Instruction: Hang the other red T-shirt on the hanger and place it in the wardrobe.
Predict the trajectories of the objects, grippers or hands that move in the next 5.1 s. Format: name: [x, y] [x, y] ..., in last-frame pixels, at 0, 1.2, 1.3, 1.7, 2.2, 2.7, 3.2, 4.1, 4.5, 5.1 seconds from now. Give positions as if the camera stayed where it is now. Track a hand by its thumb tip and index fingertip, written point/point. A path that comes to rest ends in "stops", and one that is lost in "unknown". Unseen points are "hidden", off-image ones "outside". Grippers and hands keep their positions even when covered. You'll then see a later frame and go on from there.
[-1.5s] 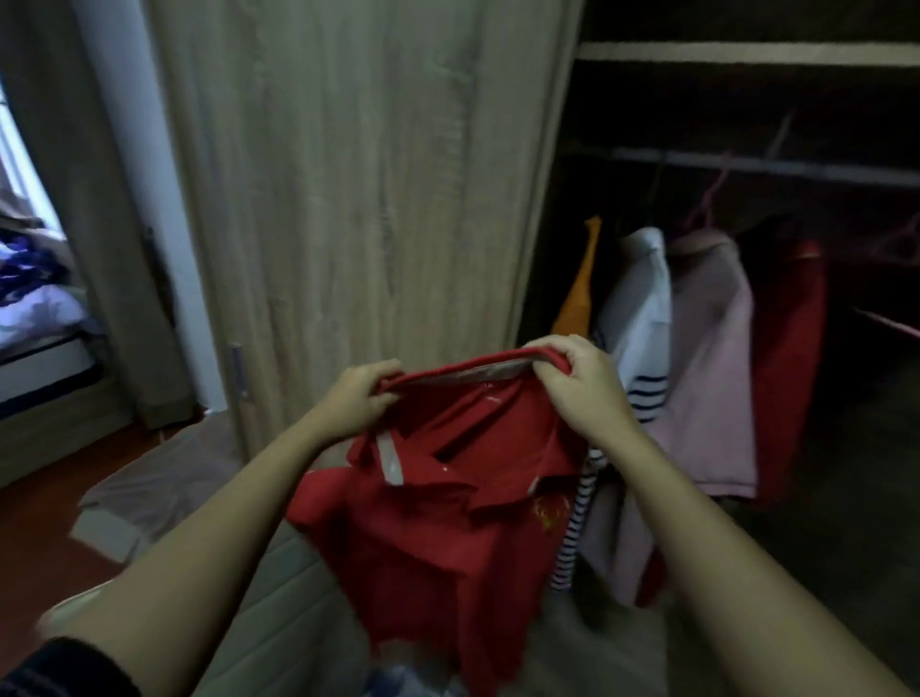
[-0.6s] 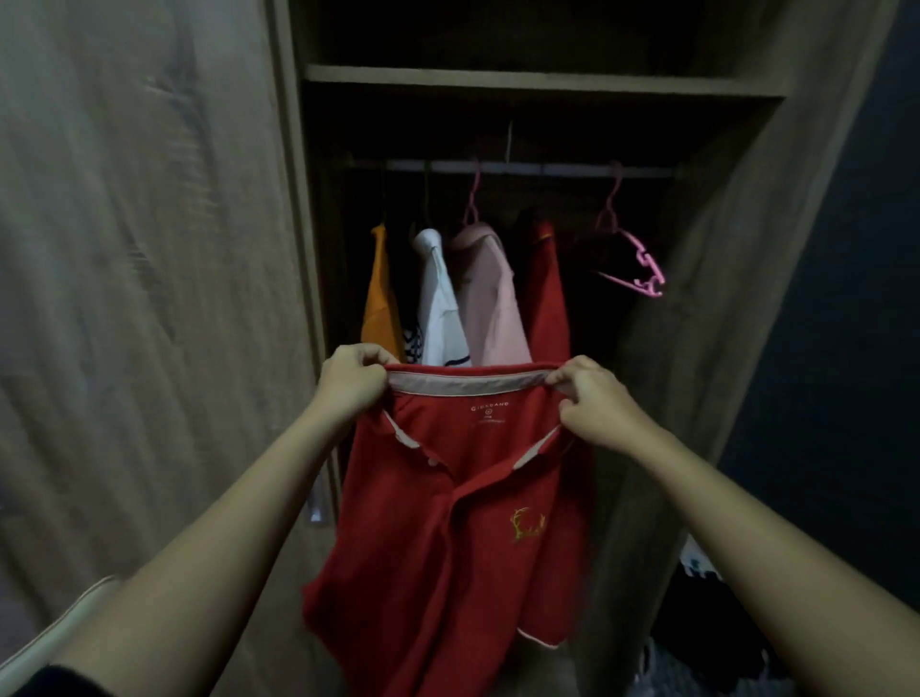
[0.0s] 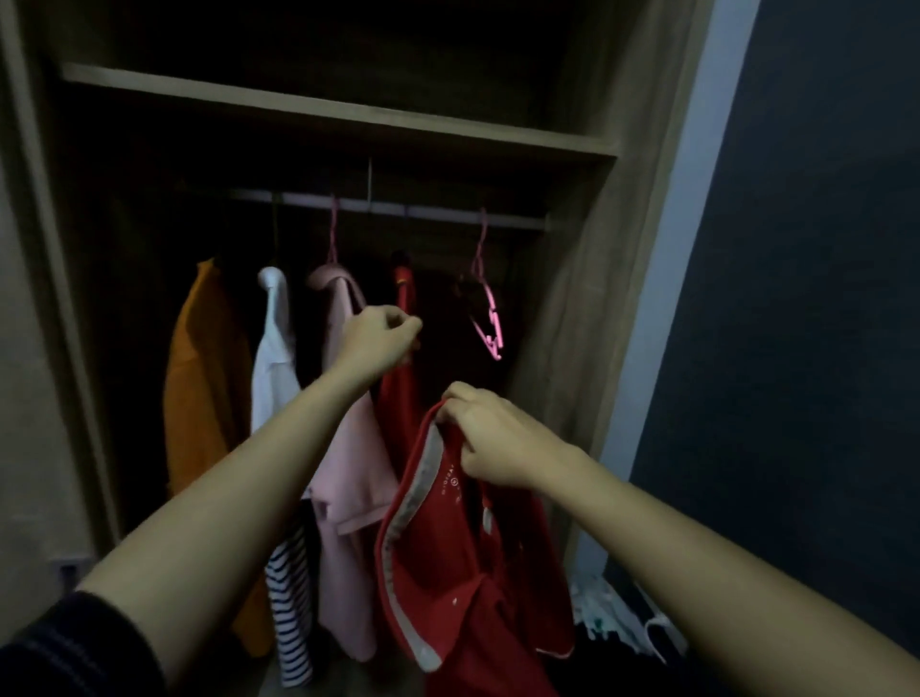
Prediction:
red polo shirt with deer logo: [474, 575] [479, 558] [467, 574] [446, 579] [399, 642] [434, 623] [388, 646] [404, 646] [363, 621] [386, 627]
pink plastic hanger: [483, 299] [415, 328] [383, 361] [262, 472] [333, 480] [364, 390] [431, 455] [429, 438] [369, 405] [392, 424]
left hand: [414, 319]/[420, 334] [382, 356]/[384, 374] [326, 399]/[325, 416] [152, 528]/[151, 547] [228, 516]/[237, 520] [321, 598]/[336, 538] [208, 511]/[224, 506] [323, 465]/[310, 453] [253, 422]/[262, 422] [283, 471]/[275, 478]
right hand: [472, 439]/[441, 417] [496, 439]/[474, 410] [483, 448]/[470, 419] [479, 451]/[469, 416] [344, 456]/[362, 431] [386, 355]/[405, 363] [452, 436]/[442, 416] [451, 401]/[445, 388] [518, 437]/[517, 427] [481, 411]/[477, 389]

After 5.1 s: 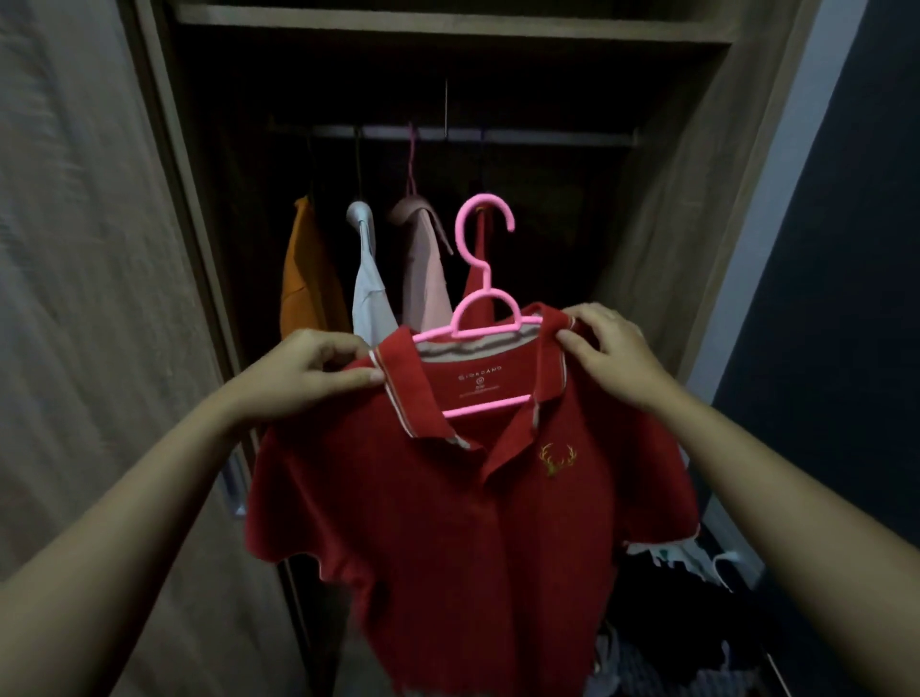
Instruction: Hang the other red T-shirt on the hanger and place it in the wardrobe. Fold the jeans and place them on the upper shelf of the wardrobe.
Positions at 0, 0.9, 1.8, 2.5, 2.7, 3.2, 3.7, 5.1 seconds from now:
red polo shirt with deer logo: [482, 510] [575, 327] [566, 291] [618, 388] stops
pink plastic hanger: [484, 336] [553, 205] [545, 192] stops
blue jeans: hidden hidden hidden outside outside outside outside [458, 575]
left hand: [395, 372]/[387, 379] [544, 263]/[505, 225] [520, 261]/[497, 227] [286, 524]/[278, 509] outside outside outside [408, 445]/[425, 425]
right hand: [566, 329]/[561, 308] [547, 238]/[537, 222] [545, 206]/[549, 202] [369, 506]/[360, 495] [299, 675]/[297, 662] outside outside [467, 339]/[401, 405]

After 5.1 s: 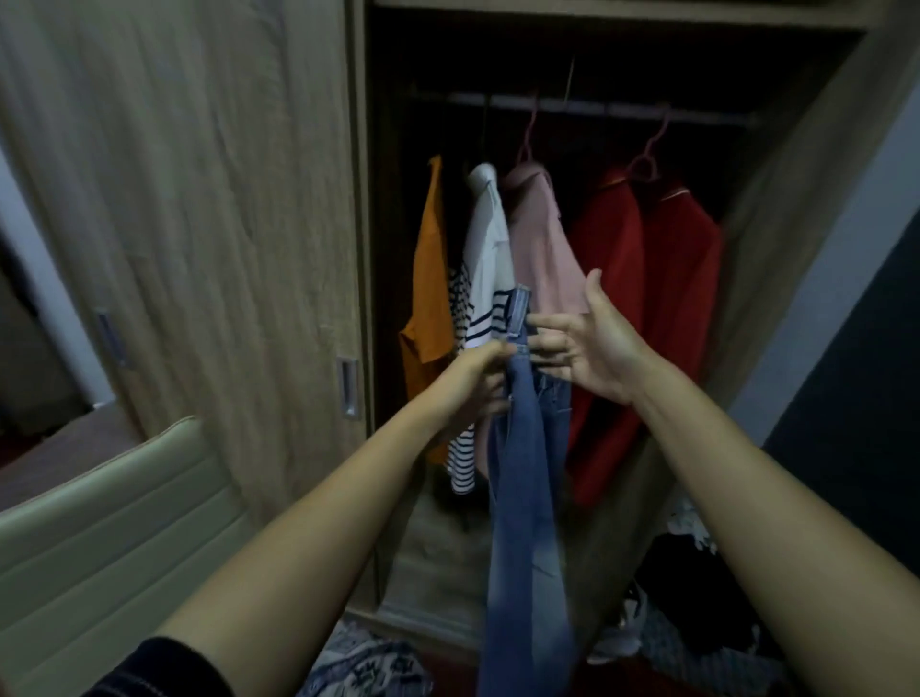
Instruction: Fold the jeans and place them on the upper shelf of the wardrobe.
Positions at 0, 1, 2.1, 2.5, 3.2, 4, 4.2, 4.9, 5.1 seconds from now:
blue jeans: [525, 489] [511, 390] [516, 375] [506, 327] [513, 374] [503, 369] [484, 404] [485, 469] [480, 461]
left hand: [526, 347]/[536, 339] [502, 211]/[526, 226] [460, 142]/[471, 166] [589, 88]/[579, 89] [524, 109]/[497, 108] [476, 18]/[476, 13] [424, 33]/[429, 101] [417, 300]/[427, 327] [396, 269]/[414, 289]
right hand: [583, 273]/[517, 323] [643, 344]/[654, 353] [646, 171]/[634, 182] [679, 75]/[552, 119] [590, 121]/[625, 129] [595, 367]/[599, 352] [591, 355]/[591, 346] [593, 335]/[594, 341] [613, 310]/[610, 310]

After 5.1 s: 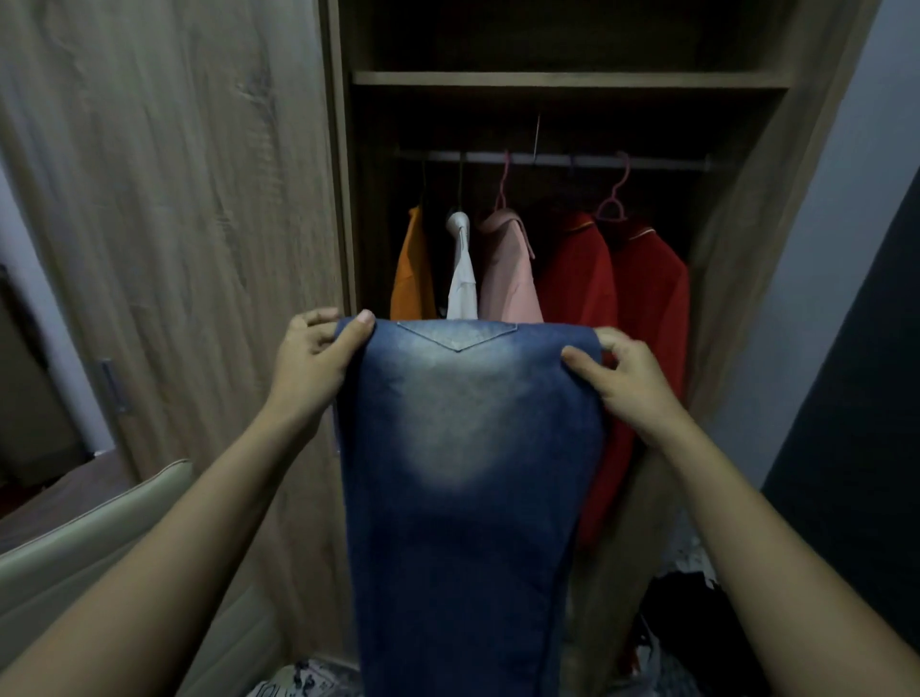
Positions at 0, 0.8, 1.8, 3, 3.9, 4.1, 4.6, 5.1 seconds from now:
blue jeans: [463, 496] [434, 469] [424, 460] [443, 498] [479, 515] [464, 495] [416, 499] [420, 497]
left hand: [362, 312]/[378, 330] [383, 270]/[354, 226] [338, 282]/[316, 244] [364, 351]/[352, 334] [380, 416]/[373, 350] [393, 374]/[368, 360] [358, 339]/[356, 337] [317, 308]/[329, 321]
right hand: [566, 342]/[565, 343] [581, 353]/[586, 353] [518, 362]/[493, 356] [545, 355]/[521, 369] [548, 378]/[525, 386] [559, 332]/[524, 360] [570, 367]/[543, 376] [517, 344]/[525, 318]

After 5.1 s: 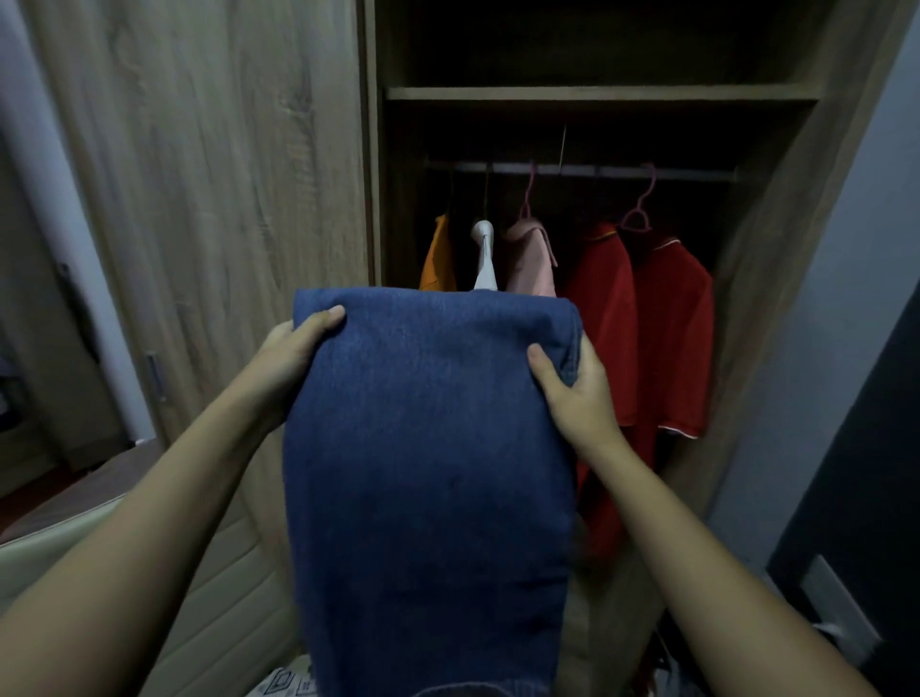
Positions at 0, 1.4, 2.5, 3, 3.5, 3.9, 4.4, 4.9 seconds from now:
blue jeans: [431, 489] [475, 531] [468, 478] [487, 465] [502, 455] [514, 390] [560, 85] outside
left hand: [343, 306]/[354, 319] [392, 441]/[363, 402] [367, 327]/[370, 333] unknown
right hand: [531, 346]/[539, 321] [561, 472]/[605, 399] [556, 314]/[550, 336] unknown

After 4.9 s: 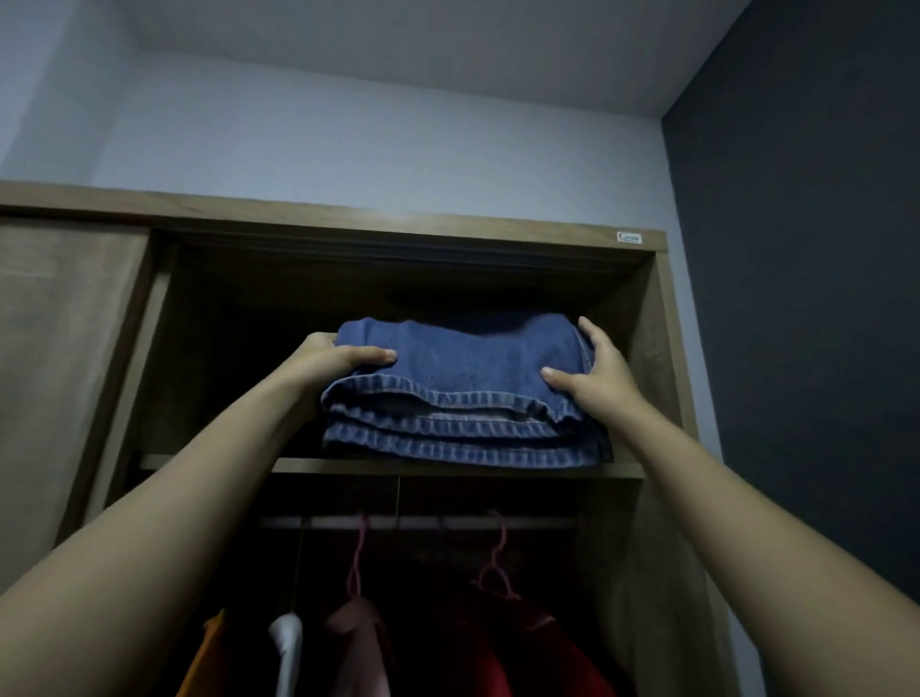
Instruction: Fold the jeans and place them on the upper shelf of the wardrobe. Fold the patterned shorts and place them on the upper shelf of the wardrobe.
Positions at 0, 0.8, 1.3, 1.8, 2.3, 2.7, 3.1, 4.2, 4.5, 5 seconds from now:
blue jeans: [463, 391] [464, 453] [507, 445] [506, 444] [518, 472] hidden hidden hidden hidden hidden
left hand: [401, 360]/[382, 357] [401, 477]/[415, 423] [448, 451]/[459, 423] [474, 420]/[452, 390] outside unknown
right hand: [539, 372]/[580, 319] [512, 478]/[490, 420] [569, 444]/[535, 431] [529, 437]/[545, 413] outside unknown

